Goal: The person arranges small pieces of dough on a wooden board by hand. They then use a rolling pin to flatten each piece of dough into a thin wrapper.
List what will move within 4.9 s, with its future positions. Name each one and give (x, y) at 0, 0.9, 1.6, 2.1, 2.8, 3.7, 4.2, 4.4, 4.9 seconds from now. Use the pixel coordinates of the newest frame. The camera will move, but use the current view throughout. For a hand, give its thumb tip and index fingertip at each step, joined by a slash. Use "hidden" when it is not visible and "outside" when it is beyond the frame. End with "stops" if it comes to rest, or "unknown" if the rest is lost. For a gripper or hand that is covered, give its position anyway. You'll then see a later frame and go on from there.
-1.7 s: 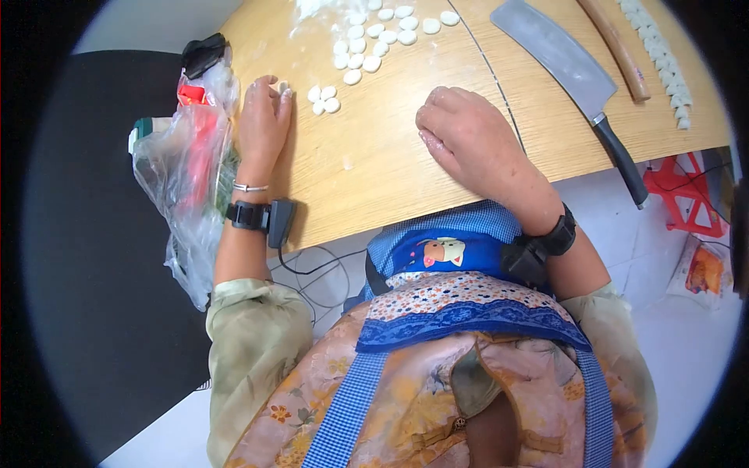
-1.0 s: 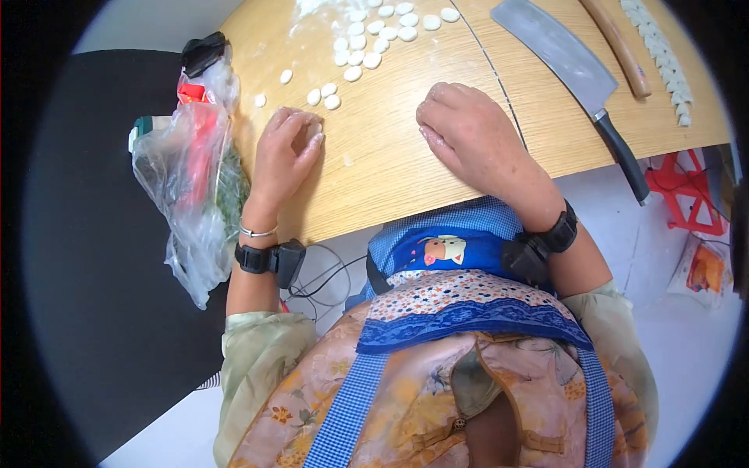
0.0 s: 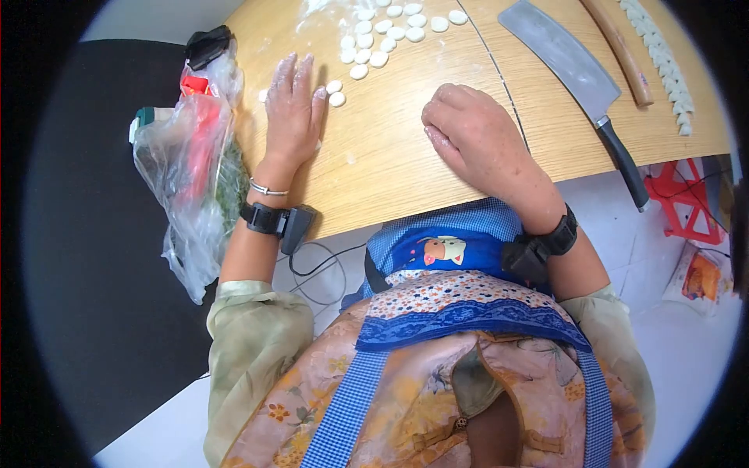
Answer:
small white dough piece: (316, 145) (309, 141) (309, 141) (308, 142) (305, 141) hidden hidden hidden (272, 94)
small white dough piece: (321, 91) (321, 91) (321, 91) (321, 91) (321, 91) (321, 91) (321, 91) (312, 128) hidden
left hand: (323, 91)/(311, 56) (294, 86)/(287, 71) (296, 101)/(285, 79) (303, 99)/(290, 69) (298, 131)/(286, 95) (300, 98)/(295, 84) (313, 73)/(304, 42) (316, 80)/(305, 51) (321, 101)/(314, 88)

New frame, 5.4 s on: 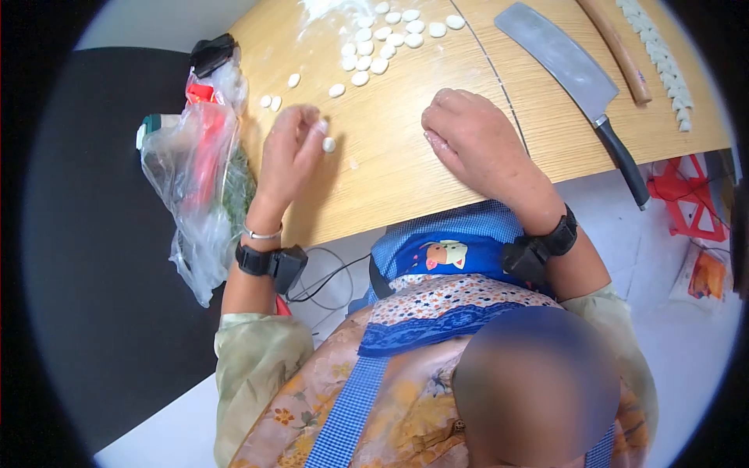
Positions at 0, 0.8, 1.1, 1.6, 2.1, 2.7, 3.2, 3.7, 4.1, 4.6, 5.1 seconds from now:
small white dough piece: (329, 144) (328, 143) (330, 144) (290, 96) (279, 118) (279, 118) (279, 118) hidden hidden hidden hidden
small white dough piece: (337, 90) (337, 90) (337, 90) (337, 90) (332, 111) (334, 117) (333, 119) (332, 120) (332, 120) (334, 121) hidden
left hand: (322, 128)/(316, 116) (326, 87)/(307, 58) (328, 89)/(308, 61) (306, 97)/(290, 76) (339, 114)/(331, 102) (329, 114)/(324, 105) (334, 78)/(317, 51) (324, 68)/(311, 43) (325, 73)/(309, 50) (336, 86)/(319, 52) (390, 45)/(369, 10)

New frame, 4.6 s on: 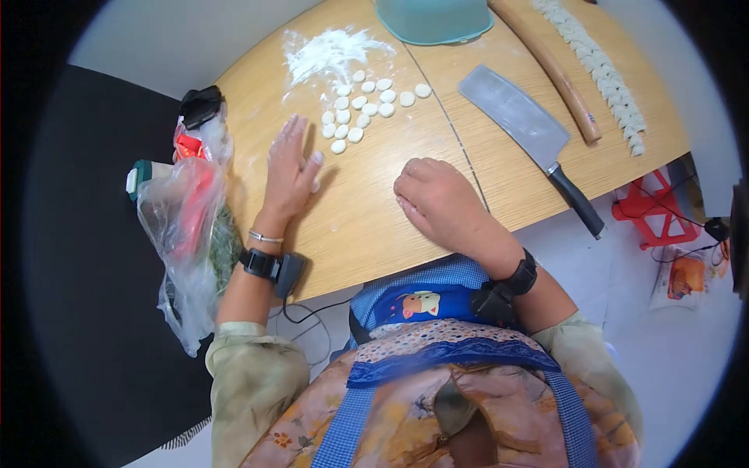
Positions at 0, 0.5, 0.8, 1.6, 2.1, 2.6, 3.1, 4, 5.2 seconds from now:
steel cleaver with black handle: (530, 133) (530, 133) (530, 133) (529, 132) (472, 20) outside outside stops
wooden rolling pin: (551, 66) (551, 66) (551, 66) (551, 66) (551, 66) (540, 53) (534, 46) (452, 136) (442, 215)
left hand: (318, 152)/(302, 119) (366, 114)/(348, 79) (439, 133)/(443, 89) (349, 141)/(340, 103) (340, 135)/(314, 99) (347, 135)/(312, 98) (345, 135)/(328, 98) (334, 149)/(315, 107) (323, 135)/(314, 129)
right hand: (407, 199)/(408, 197) (402, 199)/(404, 195) (398, 197)/(404, 193) (565, 197)/(572, 176) (532, 104)/(541, 83) outside (550, 55)/(563, 49) (548, 196)/(546, 155) (445, 187)/(454, 184)

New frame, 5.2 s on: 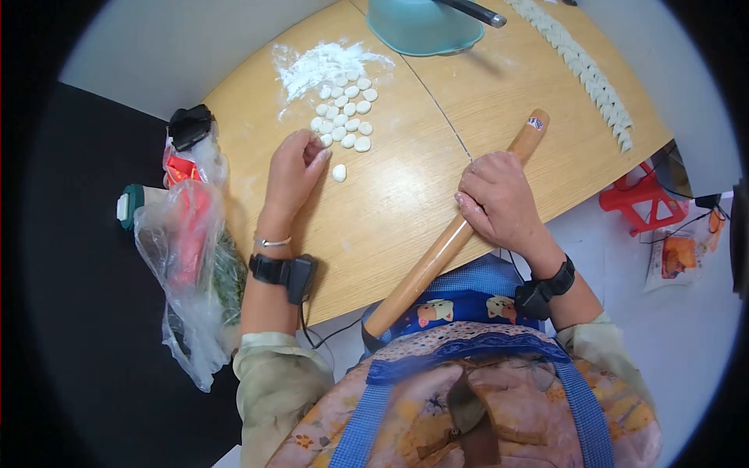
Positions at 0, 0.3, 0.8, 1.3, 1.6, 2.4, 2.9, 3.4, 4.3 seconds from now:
wooden rolling pin: (465, 225) (471, 218) (477, 217) (475, 223) (472, 224) (468, 225) (440, 195) (419, 194) (428, 213)
white dough disc: (339, 172) (339, 172) (339, 172) (339, 172) (339, 172) (389, 173) (406, 189) (398, 195) (399, 204)
left hand: (327, 151)/(317, 145) (362, 132)/(355, 99) (340, 109)/(341, 96) (340, 177)/(336, 162) (358, 141)/(361, 119) (394, 172)/(387, 166) (400, 181)/(397, 180) (397, 178)/(389, 181) (394, 196)/(387, 193)
right hand: (459, 198)/(467, 194) (462, 198)/(468, 193) (462, 199)/(469, 194) (464, 196)/(470, 194) (464, 196)/(470, 194) (463, 192)/(468, 191) (438, 184)/(447, 179) (410, 158)/(407, 151) (429, 196)/(423, 170)

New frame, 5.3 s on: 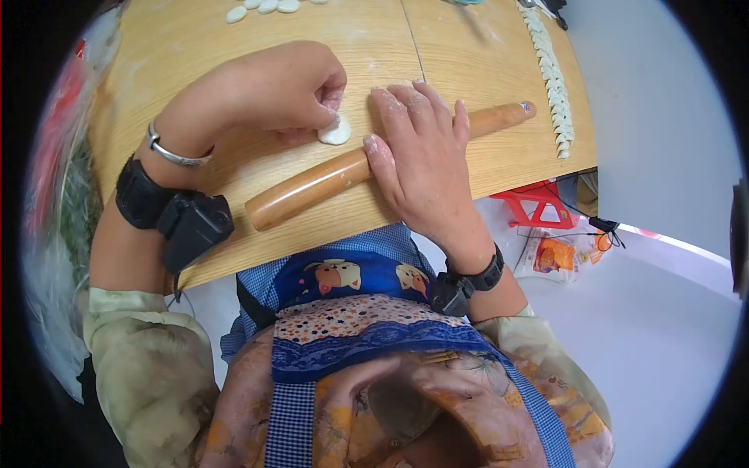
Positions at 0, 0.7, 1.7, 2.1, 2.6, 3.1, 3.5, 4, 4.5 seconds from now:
wooden rolling pin: (392, 152) (390, 145) (383, 111) (391, 139) (390, 135) (387, 132) (395, 143) (383, 118) (396, 145)
white dough disc: (335, 131) (341, 133) (341, 92) (334, 118) (321, 128) (318, 130) (333, 128) (342, 103) (329, 133)
left hand: (327, 116)/(312, 117) (333, 117)/(325, 109) (341, 87)/(314, 92) (332, 109)/(328, 102) (332, 103)/(308, 115) (328, 114)/(318, 112) (332, 107)/(321, 112) (336, 101)/(319, 104) (325, 118)/(326, 109)
right hand: (368, 139)/(382, 93) (364, 129)/(377, 77) (356, 76)/(363, 42) (372, 134)/(375, 80) (367, 128)/(377, 84) (365, 126)/(372, 76) (372, 147)/(378, 96) (352, 96)/(360, 52) (376, 161)/(382, 102)

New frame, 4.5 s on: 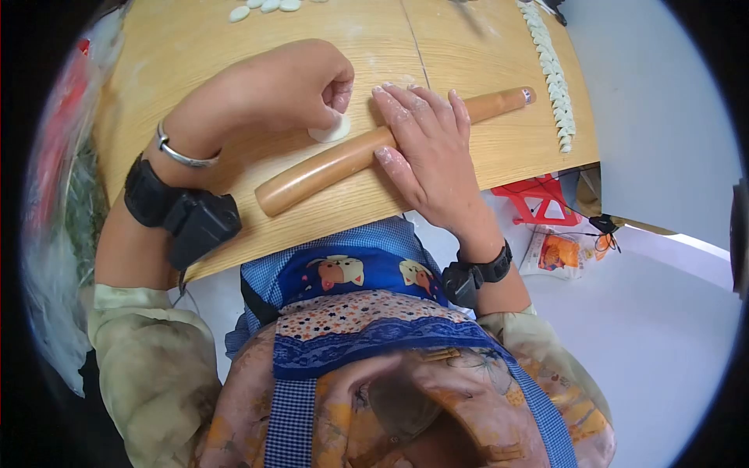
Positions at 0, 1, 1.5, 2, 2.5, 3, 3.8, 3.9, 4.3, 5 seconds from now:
wooden rolling pin: (397, 138) (394, 136) (385, 118) (394, 131) (396, 131) (393, 128) (389, 122) (396, 136) (399, 135) (381, 113)
white dough disc: (330, 128) (341, 121) (332, 113) (332, 121) (343, 106) (339, 119) (337, 120) (339, 121) (335, 132) (336, 107)
left hand: (326, 113)/(327, 104) (334, 106)/(330, 98) (336, 91)/(325, 90) (326, 101)/(325, 94) (331, 99)/(328, 89) (329, 103)/(327, 95) (329, 101)/(320, 97) (332, 104)/(325, 97) (333, 112)/(328, 106) (332, 102)/(314, 105)
right hand: (377, 154)/(382, 97) (381, 153)/(386, 95) (359, 113)/(372, 67) (379, 149)/(390, 92) (377, 150)/(388, 92) unknown

